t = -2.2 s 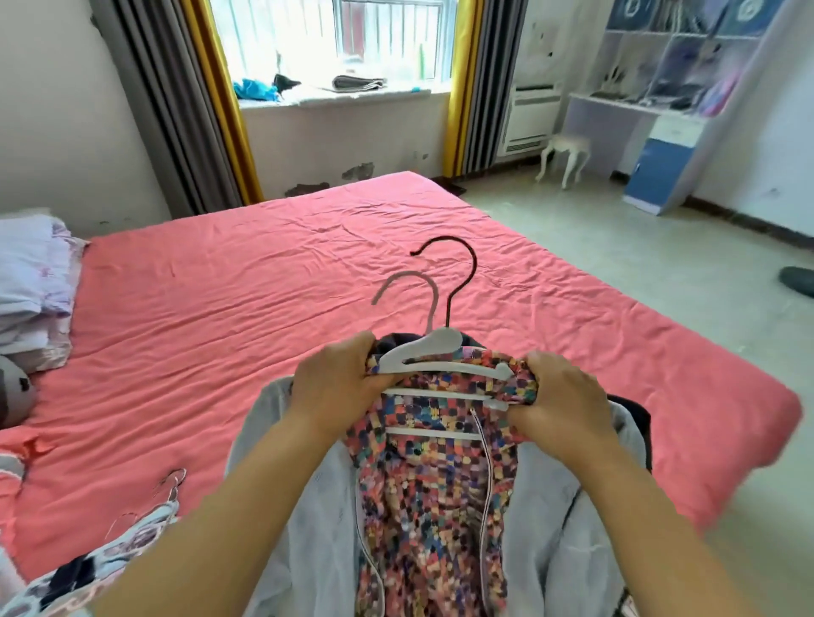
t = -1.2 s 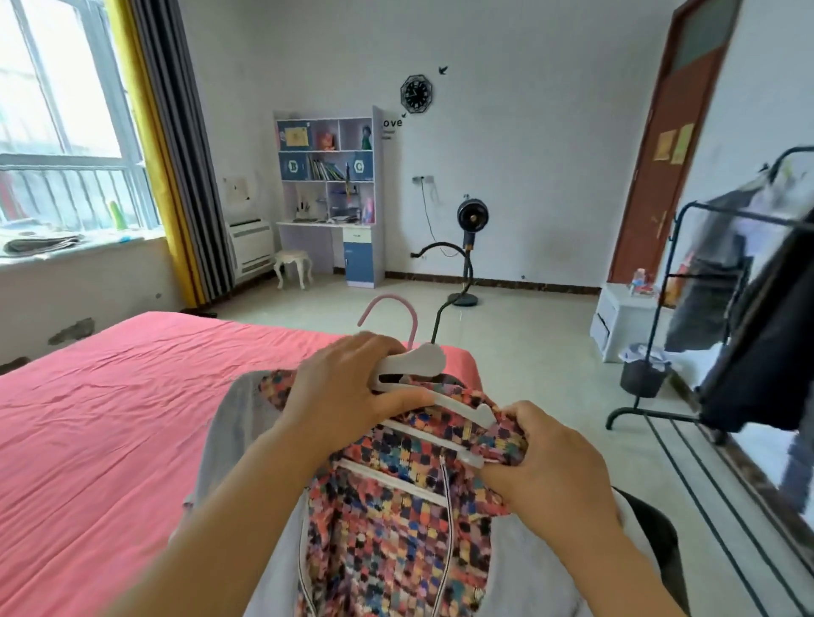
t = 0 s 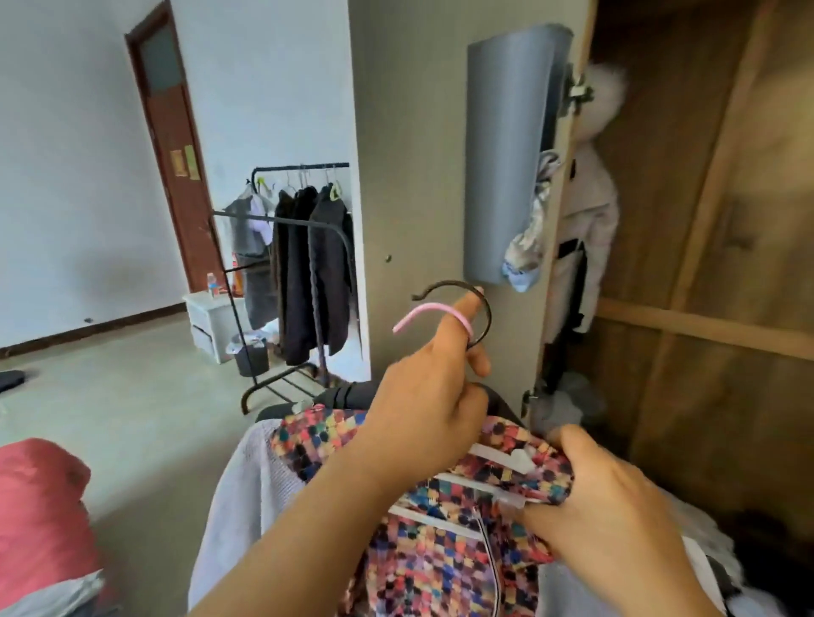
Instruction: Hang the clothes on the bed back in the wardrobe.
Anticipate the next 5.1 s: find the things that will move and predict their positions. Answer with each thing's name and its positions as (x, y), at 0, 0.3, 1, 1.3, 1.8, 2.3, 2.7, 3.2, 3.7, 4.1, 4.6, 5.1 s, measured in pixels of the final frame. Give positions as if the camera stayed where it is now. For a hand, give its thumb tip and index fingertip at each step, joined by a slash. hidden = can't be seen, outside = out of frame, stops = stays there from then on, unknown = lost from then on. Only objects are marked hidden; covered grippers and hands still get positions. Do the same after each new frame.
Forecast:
mosaic-print mesh-lined jacket and dark jacket on hangers: (426, 547) (631, 553) outside outside outside outside outside outside outside outside outside outside
left hand: (476, 380)/(488, 287) (737, 308)/(732, 272) outside outside outside outside outside outside outside outside outside outside
right hand: (481, 482)/(534, 450) (695, 504)/(778, 490) outside outside outside outside outside outside outside outside outside outside

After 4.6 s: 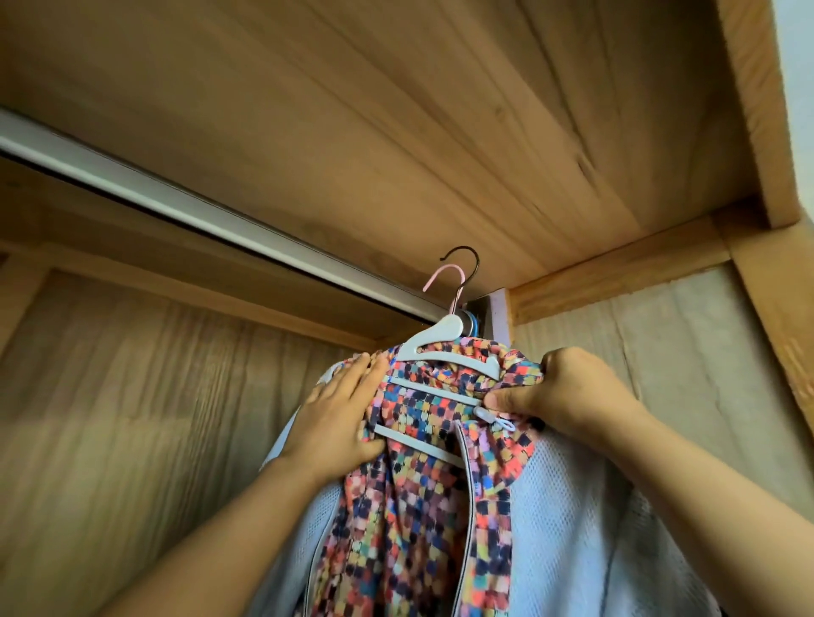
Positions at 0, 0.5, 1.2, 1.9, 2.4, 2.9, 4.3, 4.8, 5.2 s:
mosaic-print mesh-lined jacket and dark jacket on hangers: (426, 496) (426, 521) (454, 524) (458, 521) (475, 526) (466, 532) (470, 584) outside outside
left hand: (393, 435)/(379, 344) (392, 493)/(381, 390) (421, 363)/(420, 355) (426, 344)/(426, 351) (441, 355)/(440, 357) (434, 364)/(423, 352) (431, 393)/(423, 371) unknown
right hand: (476, 399)/(531, 405) (456, 426)/(501, 376) (517, 399)/(509, 377) (562, 404)/(525, 399) (523, 402)/(502, 376) (520, 418)/(522, 378) (584, 447)/(587, 409) unknown

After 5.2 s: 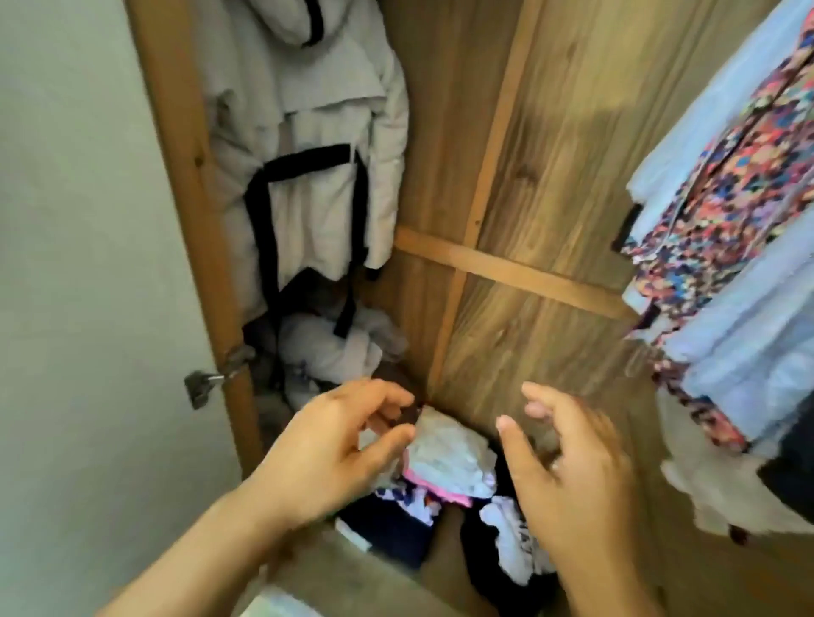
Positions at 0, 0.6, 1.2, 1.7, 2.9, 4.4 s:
right hand: (503, 413)/(516, 385) outside unknown

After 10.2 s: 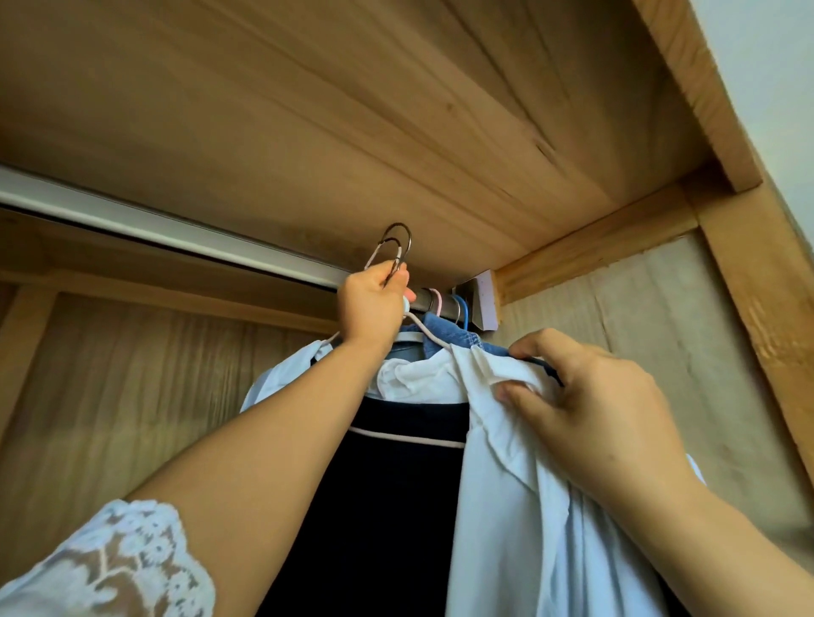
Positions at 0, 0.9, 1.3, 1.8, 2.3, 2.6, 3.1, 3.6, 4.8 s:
white shirt with black top and denim jacket on hangers: (413, 483) (392, 490) (396, 493) (398, 490) (383, 507) (395, 514) (406, 530) (396, 588) hidden
left hand: (400, 267)/(412, 270) (368, 292)/(370, 278) (360, 291)/(365, 280) (358, 289)/(363, 276) (323, 334)/(330, 341) (334, 346)/(344, 357) (351, 350)/(359, 346) (342, 392)/(332, 372) unknown
right hand: (492, 388)/(494, 353) (495, 373)/(501, 411) (503, 390)/(493, 404) (516, 388)/(508, 396) (449, 416)/(486, 432) (478, 402)/(510, 415) (469, 414)/(502, 413) (455, 482)/(490, 398) unknown

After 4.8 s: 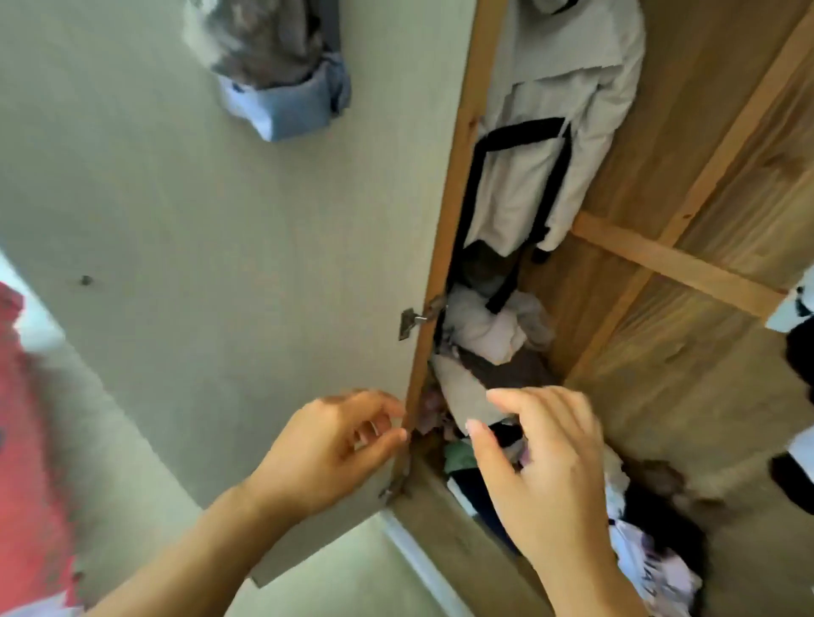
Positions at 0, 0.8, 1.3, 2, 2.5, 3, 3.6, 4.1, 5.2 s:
left hand: (408, 434)/(408, 415) outside outside outside outside outside outside outside outside
right hand: (475, 415)/(488, 398) outside outside outside outside outside outside outside outside

